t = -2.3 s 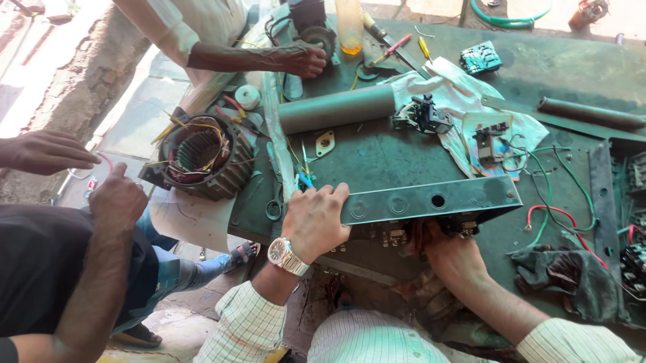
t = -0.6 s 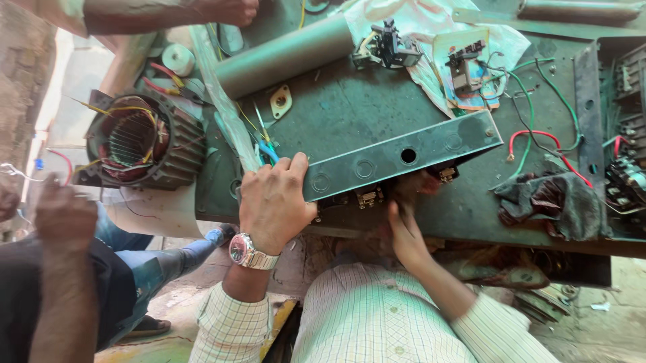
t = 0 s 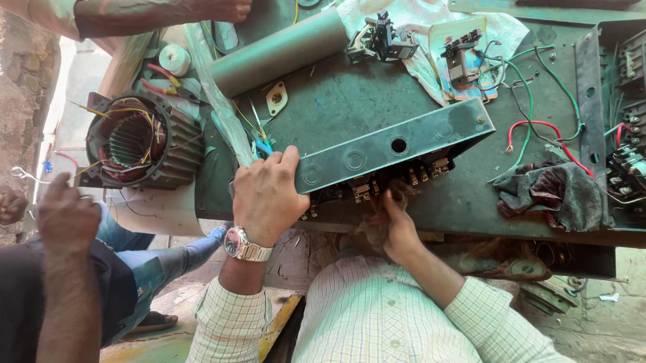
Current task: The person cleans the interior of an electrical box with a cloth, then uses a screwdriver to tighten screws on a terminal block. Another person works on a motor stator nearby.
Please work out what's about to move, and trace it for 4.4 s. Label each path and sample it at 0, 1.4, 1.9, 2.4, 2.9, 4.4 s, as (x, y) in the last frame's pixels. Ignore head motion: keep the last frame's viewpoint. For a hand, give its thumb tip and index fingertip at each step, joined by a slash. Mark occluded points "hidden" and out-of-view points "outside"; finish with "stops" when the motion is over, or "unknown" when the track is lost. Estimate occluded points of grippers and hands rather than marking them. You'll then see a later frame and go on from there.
black metal electrical box with three terminal blocks: (386, 161) (387, 162) (375, 165) (358, 173) (350, 173) (345, 191)
red and grey patterned cloth: (386, 210) (385, 221) (371, 221) (333, 238) (301, 237) (446, 262)
left hand: (297, 187)/(289, 168) (300, 182)/(292, 168) (316, 199)/(280, 164) (297, 202)/(277, 162) (294, 202)/(272, 168) (284, 199)/(277, 168)
right hand: (389, 184)/(368, 193) (395, 183)/(366, 191) (375, 216)/(368, 204) (322, 232)/(318, 221) (287, 232)/(285, 230) (429, 268)/(431, 257)

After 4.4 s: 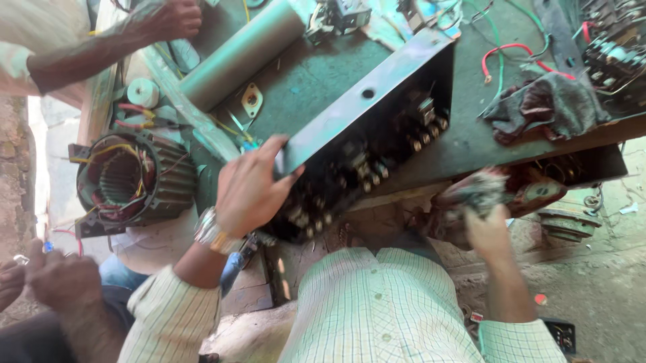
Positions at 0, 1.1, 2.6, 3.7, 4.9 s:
black metal electrical box with three terminal blocks: (358, 141) (375, 153) (344, 138) (331, 131) (333, 133)
red and grey patterned cloth: (474, 194) (438, 105) (548, 129) (530, 123) (397, 129)
left hand: (302, 167)/(285, 140) (372, 219)/(379, 215) (342, 194)/(343, 207) (416, 194)/(400, 169) (397, 189)/(355, 167)
right hand: (460, 204)/(458, 195) (429, 131)/(430, 126) (627, 89)/(598, 70) (569, 126)/(552, 103) (416, 173)/(403, 163)

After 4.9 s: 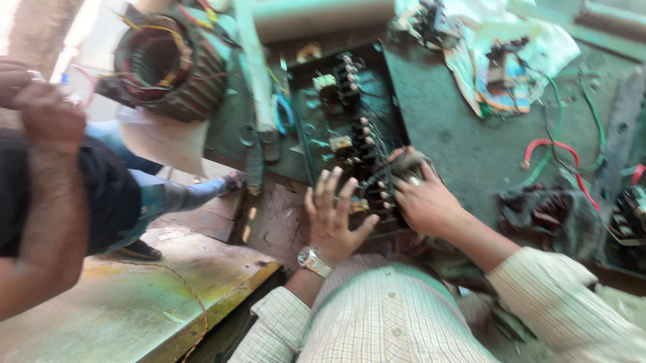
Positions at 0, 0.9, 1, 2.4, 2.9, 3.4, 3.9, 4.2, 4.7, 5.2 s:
red and grey patterned cloth: (409, 166) (423, 190) (431, 200) (430, 219) (429, 218) (426, 210) (418, 193) (422, 228) (420, 204) (429, 211)
left hand: (376, 217)/(352, 178) (377, 219)/(355, 180) (377, 219)/(354, 179) (372, 215)/(353, 182) (366, 215)/(349, 185) (371, 219)/(352, 186) (377, 228)/(353, 187) (353, 221)/(347, 186) (363, 232)/(356, 197) (356, 229)/(347, 195)
right hand: (401, 213)/(397, 198) (395, 226)/(405, 220) (383, 238)/(397, 228) (378, 255)/(380, 242) (384, 253)/(385, 245) (403, 238)/(410, 230) (409, 239)/(407, 229) (376, 257)/(361, 234) (429, 232)/(427, 218) (380, 243)/(396, 228)

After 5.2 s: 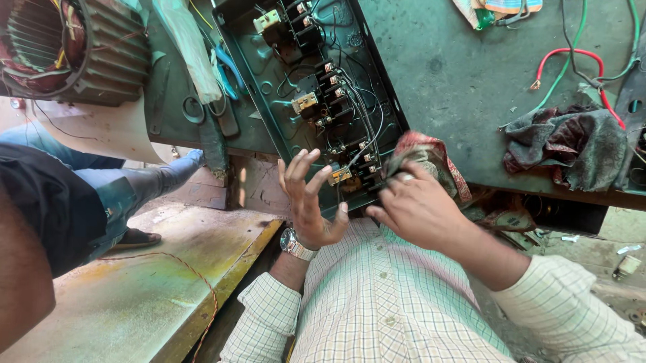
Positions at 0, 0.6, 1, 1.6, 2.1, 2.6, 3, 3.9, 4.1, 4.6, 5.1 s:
black metal electrical box with three terminal blocks: (315, 93) (315, 92) (312, 95) (313, 98) (326, 87) (315, 86) (308, 82) (311, 88) (310, 83) (316, 89) (309, 85)
red and grey patterned cloth: (426, 163) (423, 181) (426, 158) (416, 147) (392, 126) (382, 118) (385, 126) (390, 135) (409, 158) (408, 150) (401, 141)
left hand: (344, 201)/(327, 168) (339, 198)/(322, 171) (341, 198)/(322, 173) (343, 198)/(321, 173) (337, 166)/(331, 151) (301, 141)/(292, 121) (323, 141)/(323, 130) (329, 136)/(324, 141) (328, 137)/(327, 137) stops
right hand: (374, 209)/(390, 188) (375, 220)/(360, 200) (460, 174)/(457, 159) (441, 199)/(405, 173) (397, 161)/(384, 151) (386, 141)/(375, 135) (382, 130)/(373, 121) (393, 145)/(364, 126) (397, 135)/(378, 132) (409, 138)/(376, 126) (355, 114)/(361, 63)

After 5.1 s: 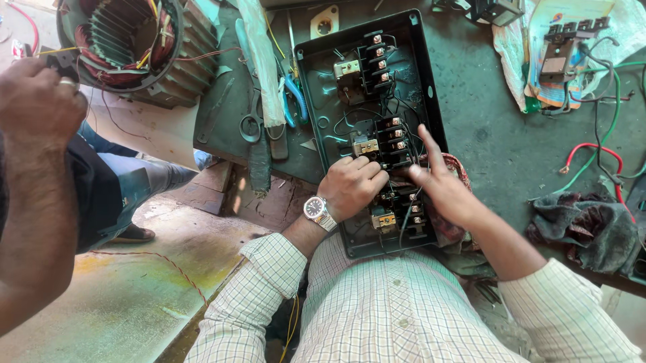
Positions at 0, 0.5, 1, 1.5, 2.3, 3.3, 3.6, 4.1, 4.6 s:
black metal electrical box with three terminal blocks: (371, 133) (373, 137) (373, 139) (373, 139) (372, 141) (371, 140) (373, 139) (377, 146) (369, 148)
red and grey patterned cloth: (449, 202) (446, 210) (444, 213) (446, 212) (451, 199) (463, 214) (456, 206) stops
left hand: (378, 180)/(377, 181) (377, 182)/(378, 178) (370, 182)/(362, 178) (370, 180)/(361, 176) (370, 180)/(359, 180) (366, 178)/(358, 179) (365, 177)/(356, 178) (373, 173)/(367, 173) (412, 131)/(397, 127)
right hand: (411, 169)/(422, 123) (424, 160)/(425, 128) (421, 171)/(423, 135) (418, 165)/(416, 132) (420, 175)/(436, 147) (411, 186)/(443, 147) (412, 156)/(438, 120) (412, 152)/(436, 117) (404, 145)/(430, 104)

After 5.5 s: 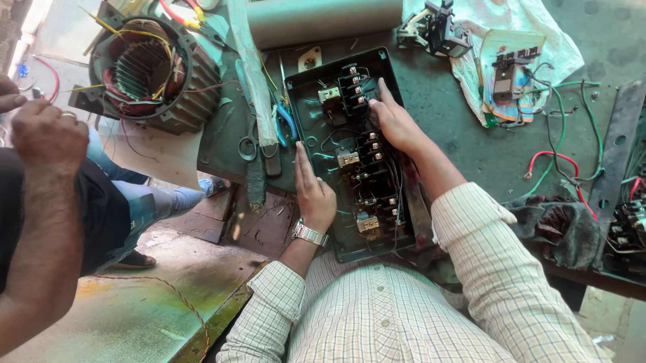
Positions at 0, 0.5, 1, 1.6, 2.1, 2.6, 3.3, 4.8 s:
red and grey patterned cloth: (414, 192) (411, 186) (420, 176) (395, 158) (425, 177) (414, 198) (428, 191) (400, 178)
right hand: (365, 93)/(376, 67) (380, 80)/(358, 87) (394, 137)/(380, 115) (362, 119)/(355, 107) (435, 124)/(440, 113) (374, 128)/(373, 129) (438, 151)/(436, 140) (384, 153)/(372, 151)

